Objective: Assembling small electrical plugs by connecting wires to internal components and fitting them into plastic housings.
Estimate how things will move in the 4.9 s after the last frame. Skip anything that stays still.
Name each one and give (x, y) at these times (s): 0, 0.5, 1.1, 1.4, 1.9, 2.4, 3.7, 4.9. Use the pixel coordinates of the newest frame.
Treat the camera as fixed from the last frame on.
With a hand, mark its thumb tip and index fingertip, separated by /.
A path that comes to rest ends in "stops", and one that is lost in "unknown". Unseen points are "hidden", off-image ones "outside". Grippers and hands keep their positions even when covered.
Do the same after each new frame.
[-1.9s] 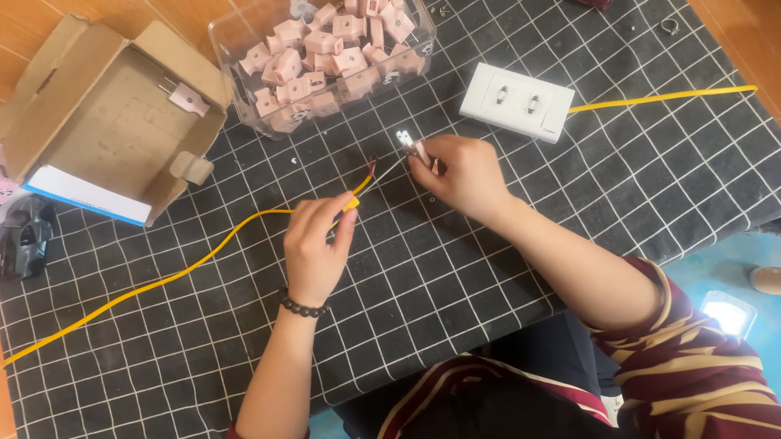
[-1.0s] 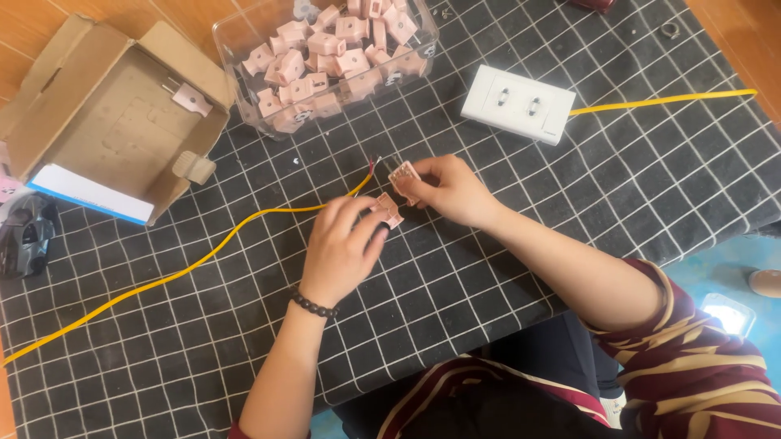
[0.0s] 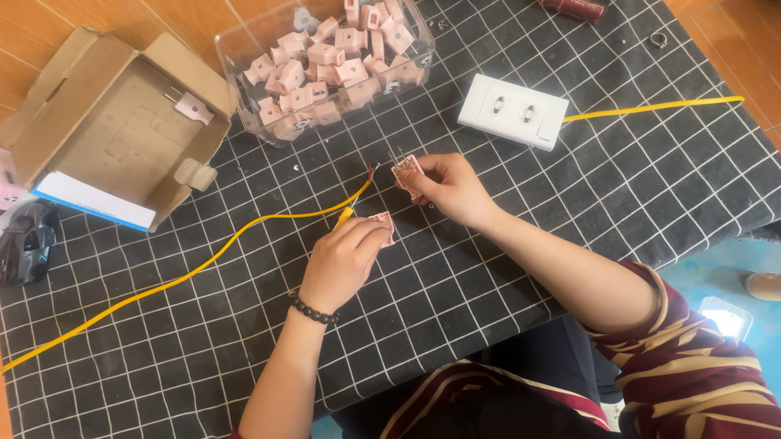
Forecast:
pink plug body with metal prongs: (409, 174) (402, 188) (393, 205) (396, 204) (392, 201) (393, 207) (386, 212) (383, 211)
pink plug cover: (382, 228) (369, 218) (364, 217) (367, 219) (376, 218) (378, 225) (376, 220) (377, 215)
left hand: (383, 243)/(391, 234) (362, 221)/(371, 215) (354, 222)/(348, 205) (356, 225)/(348, 199) (382, 231)/(372, 199) (390, 234)/(376, 216) (392, 236)/(371, 200) (392, 235)/(373, 200)
right hand: (400, 174)/(398, 185) (395, 183)/(386, 194) (389, 201)/(371, 214) (391, 202)/(373, 216) (388, 196)/(380, 218) (385, 205)/(385, 230) (385, 187)/(376, 221) (369, 235)/(361, 220)

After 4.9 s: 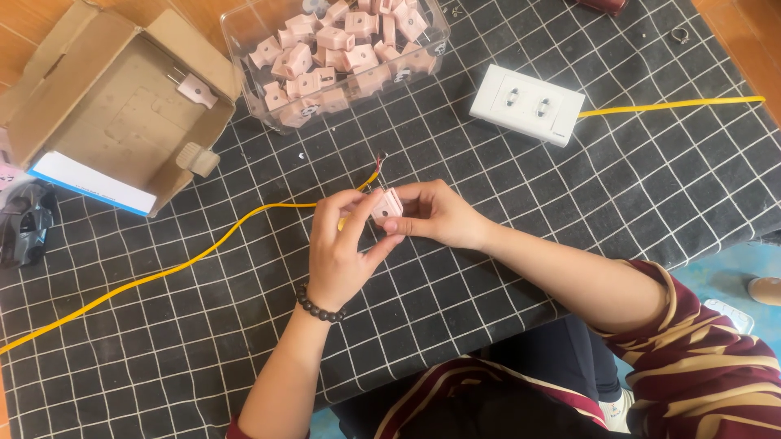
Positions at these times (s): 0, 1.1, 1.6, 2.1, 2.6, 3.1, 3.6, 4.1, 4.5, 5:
pink plug body with metal prongs: (390, 204) (391, 204) (390, 200) (391, 202) (393, 204) (392, 203) (382, 220) stops
pink plug cover: (384, 207) (386, 208) (367, 200) (380, 203) (384, 207) (387, 206) (380, 221) stops
left hand: (399, 229)/(381, 192) (401, 229)/(383, 194) (373, 220)/(356, 183) (387, 225)/(368, 186) (396, 227)/(375, 191) (398, 227)/(381, 197) (369, 208)/(367, 211) (361, 203)/(358, 208) (367, 205)/(361, 208) (371, 208)/(363, 209)
right hand: (376, 228)/(367, 212) (378, 225)/(367, 204) (402, 181)/(380, 210) (398, 189)/(374, 208) (396, 192)/(367, 196) (383, 224)/(368, 205) (383, 232)/(385, 234) (413, 214)/(409, 204) (397, 231)/(395, 175) (383, 278)/(376, 218)

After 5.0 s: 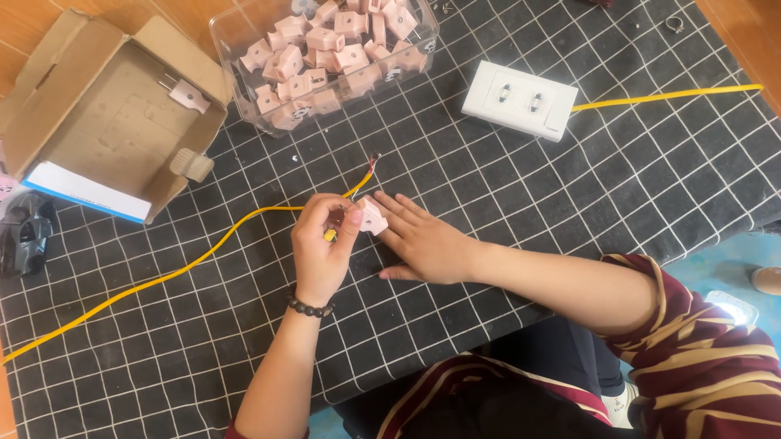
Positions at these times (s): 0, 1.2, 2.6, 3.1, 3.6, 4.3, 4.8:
pink plug body with metal prongs: (371, 216) (372, 218) (376, 225) (389, 177) (414, 133) (409, 136) (403, 144)
pink plug cover: (370, 218) (370, 221) (375, 227) (389, 178) (414, 136) (409, 139) (399, 147)
yellow-handled screwdriver: (331, 233) (331, 233) hidden (342, 212) (318, 204) (340, 218) (343, 213)
left hand: (363, 208)/(355, 210) (363, 211)/(356, 212) (372, 214)/(363, 217) (351, 219)/(337, 196) (332, 201)/(316, 187) (353, 219)/(346, 204) (355, 214)/(362, 208)
right hand: (378, 278)/(370, 219) (412, 214)/(415, 214) (374, 241)/(365, 228) (388, 189)/(383, 184) (414, 145)/(409, 136) (408, 152)/(407, 137) (401, 165)/(411, 143)

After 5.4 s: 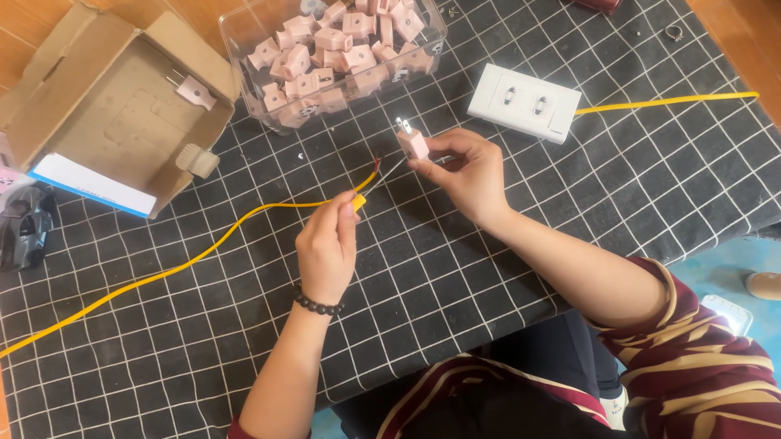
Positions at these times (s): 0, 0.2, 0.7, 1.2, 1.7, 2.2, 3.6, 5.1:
left hand: (351, 206)/(354, 192) (362, 209)/(369, 200) (365, 208)/(356, 189) stops

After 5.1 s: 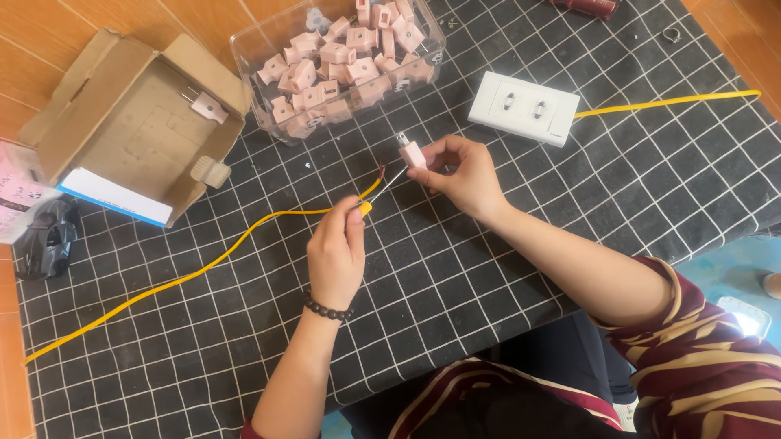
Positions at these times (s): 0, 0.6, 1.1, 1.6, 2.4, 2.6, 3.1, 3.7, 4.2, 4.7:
yellow-handled screwdriver: (362, 209) (361, 206) (364, 207) (367, 205) (358, 212) (364, 212) (370, 209) (360, 213) (384, 237) (374, 234)
left hand: (356, 212)/(355, 199) (363, 211)/(353, 193) (367, 211)/(363, 198) (368, 214)/(371, 202) (366, 214)/(354, 193) (352, 205)/(371, 203) (347, 202)/(384, 200) (375, 212)/(373, 198) (381, 225)/(418, 247) (371, 221)/(404, 233)
right hand: (407, 175)/(420, 160) (407, 176)/(420, 162) (406, 175)/(419, 160) (410, 174)/(421, 162) (416, 171)/(428, 150) (415, 174)/(426, 153) (417, 172)/(431, 153) (416, 167)/(417, 138) (420, 169)/(414, 147) (413, 177)/(416, 154)

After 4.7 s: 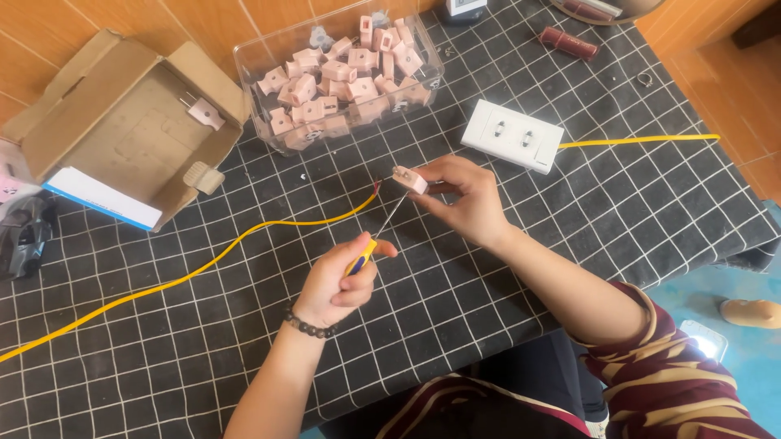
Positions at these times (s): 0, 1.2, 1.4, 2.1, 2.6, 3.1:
pink plug body with metal prongs: (410, 179) (410, 179) (387, 227) (170, 126) (196, 129) (196, 129)
pink plug cover: (409, 183) (406, 182) (385, 230) (170, 126) (196, 129) (196, 129)
left hand: (363, 238)/(395, 251) (386, 235)/(382, 217) (391, 235)/(379, 210) (173, 131)/(153, 124) (183, 132)/(168, 125) (292, 119)/(302, 111)
right hand: (407, 198)/(412, 176) (405, 203)/(416, 179) (389, 245)/(386, 218) (390, 241)/(385, 225) (391, 235)/(384, 225) (390, 236)/(384, 234)

